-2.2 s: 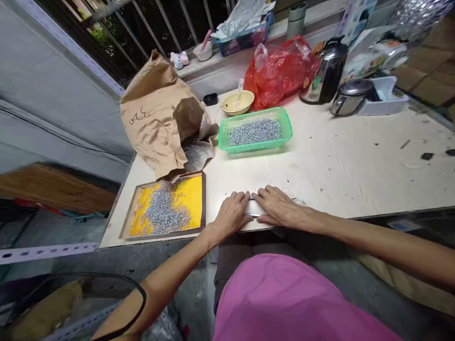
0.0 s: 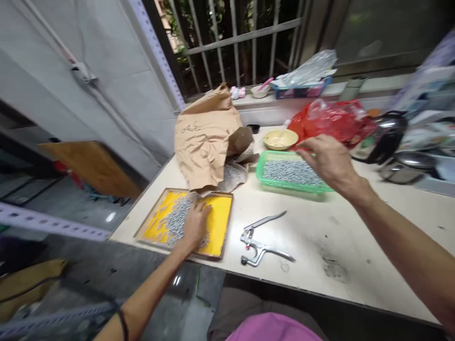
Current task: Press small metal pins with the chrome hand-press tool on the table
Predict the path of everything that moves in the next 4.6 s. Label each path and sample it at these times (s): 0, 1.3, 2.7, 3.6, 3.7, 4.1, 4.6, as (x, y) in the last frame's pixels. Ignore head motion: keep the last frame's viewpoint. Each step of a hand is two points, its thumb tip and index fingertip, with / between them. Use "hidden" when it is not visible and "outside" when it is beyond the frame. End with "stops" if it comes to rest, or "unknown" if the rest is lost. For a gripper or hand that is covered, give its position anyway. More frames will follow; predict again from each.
chrome hand-press pliers: (260, 244) (270, 240) (272, 238) (272, 238) (271, 237) (270, 238) (270, 244)
left hand: (206, 214)/(213, 209) (241, 240)/(242, 244) (258, 248)/(258, 246) (264, 244)/(259, 247) (265, 244)/(259, 249) (267, 248)/(258, 253) (269, 256)/(259, 262)
right hand: (298, 151)/(297, 150) (299, 247)/(296, 250) (304, 247)/(298, 250) (307, 250)/(297, 251) (306, 249)/(297, 250) (303, 249)/(294, 249) (293, 259)/(278, 216)

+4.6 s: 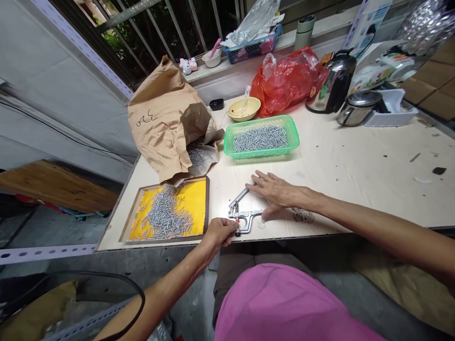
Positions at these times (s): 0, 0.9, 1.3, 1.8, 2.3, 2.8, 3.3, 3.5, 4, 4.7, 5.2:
chrome hand-press pliers: (246, 212) (246, 212) (256, 210) (257, 210) (239, 216) (234, 236) (241, 233) (249, 202) (236, 216) (239, 210) (241, 210)
left hand: (243, 223)/(236, 230) (238, 223)/(237, 218) (256, 219)/(256, 199) (257, 214)/(254, 212) (271, 230)/(269, 213) (282, 243)/(275, 219) (271, 238)/(274, 232) (271, 238)/(278, 239) (196, 206)/(200, 203) (205, 210)/(206, 210) (233, 215)/(231, 219)
right hand: (264, 219)/(248, 186) (262, 214)/(262, 204) (263, 219)/(259, 201) (260, 211)/(263, 213) (261, 196)/(262, 196) (233, 230)/(235, 230) (231, 230)/(236, 232) (212, 234)/(213, 237) (256, 151)/(254, 136) (256, 213)/(256, 215) (261, 213)/(257, 215)

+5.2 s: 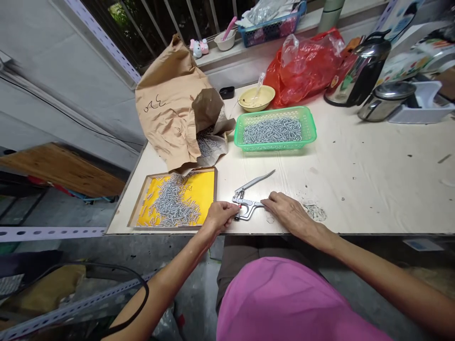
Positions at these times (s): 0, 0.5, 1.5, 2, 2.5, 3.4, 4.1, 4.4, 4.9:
chrome hand-press pliers: (250, 203) (250, 202) (250, 207) (263, 205) (263, 197) (244, 219) (245, 213) (245, 213) (248, 210)
left hand: (241, 207)/(239, 211) (240, 209)/(236, 216) (240, 216)/(236, 222) (262, 213)/(263, 193) (263, 202)/(259, 201) (289, 230)/(284, 212) (197, 201)/(202, 200) (185, 200)/(188, 205) (187, 202)/(191, 205)
right hand: (271, 207)/(266, 209) (271, 206)/(269, 210) (265, 210)/(256, 194) (270, 214)/(263, 190) (267, 197)/(270, 200) (244, 211)/(244, 212) (245, 129)/(245, 126) (256, 184)/(254, 180) (267, 213)/(266, 214)

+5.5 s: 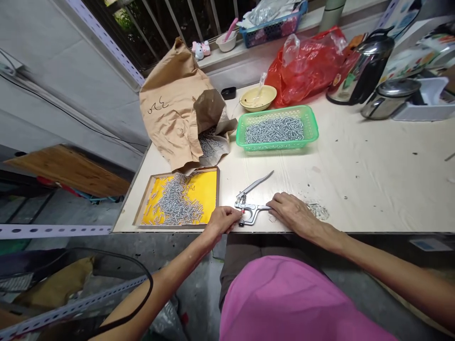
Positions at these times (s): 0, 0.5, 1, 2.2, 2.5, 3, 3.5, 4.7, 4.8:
chrome hand-press pliers: (252, 207) (254, 208) (253, 210) (266, 198) (265, 193) (247, 200) (245, 190) (248, 202) (249, 202)
left hand: (245, 212)/(240, 219) (246, 217)/(240, 225) (250, 221)/(241, 227) (267, 203)/(263, 197) (265, 200)/(263, 188) (287, 222)/(283, 206) (282, 225)/(282, 210) (225, 206)/(226, 208) (234, 208)/(234, 210)
right hand: (271, 210)/(272, 211) (273, 211)/(272, 212) (270, 216)/(260, 186) (272, 200)/(274, 199) (271, 199)/(270, 189) (268, 174)/(268, 174) (225, 207)/(228, 209) (267, 207)/(266, 209) (267, 208)/(265, 209)

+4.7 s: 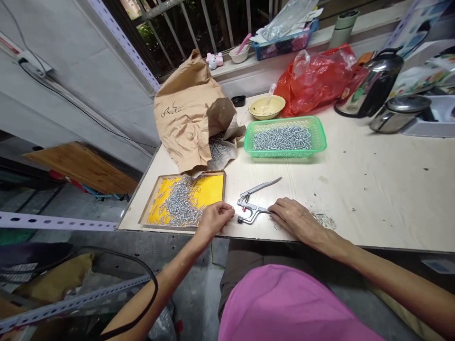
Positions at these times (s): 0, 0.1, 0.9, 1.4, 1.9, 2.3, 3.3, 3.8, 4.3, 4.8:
chrome hand-press pliers: (254, 207) (255, 207) (256, 208) (255, 209) (256, 212) (253, 214) (252, 213) (265, 205) (263, 203) (250, 208)
left hand: (231, 210)/(231, 212) (239, 212)/(239, 215) (247, 215)/(238, 220) (246, 218)/(237, 221) (249, 222)/(237, 226) (249, 224)/(238, 229) (247, 225)/(239, 233) (265, 213)/(265, 196) (267, 208)/(263, 208) (278, 221)/(281, 210)
right hand: (273, 214)/(272, 215) (273, 214)/(271, 215) (281, 214)/(273, 217) (280, 215)/(273, 218) (278, 216)/(274, 218) (275, 223)/(263, 190) (270, 216)/(264, 193) (270, 212)/(269, 200) (266, 205)/(271, 207) (274, 190)/(273, 191)

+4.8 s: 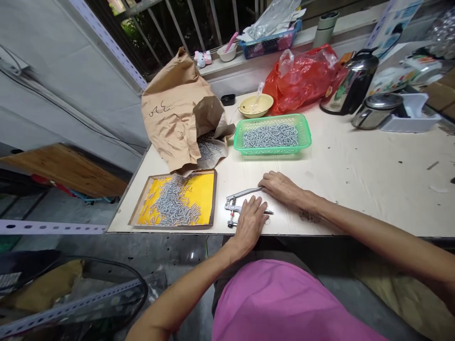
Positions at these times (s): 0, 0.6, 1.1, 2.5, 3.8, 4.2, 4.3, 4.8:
chrome hand-press pliers: (240, 206) (236, 220) (240, 213) (243, 208) stops
left hand: (267, 217)/(269, 206) (265, 223)/(272, 212) (220, 205)/(224, 203) (230, 213)/(230, 217) (235, 217)/(232, 222) (237, 216)/(232, 222) (238, 217)/(232, 223) (240, 220)/(233, 226)
right hand: (262, 188)/(262, 188) (230, 216)/(235, 218) (231, 157)/(233, 158) (258, 211)/(255, 211) (260, 214)/(252, 187) (259, 212)/(255, 194) (257, 211)/(255, 193) (259, 178)/(259, 183)

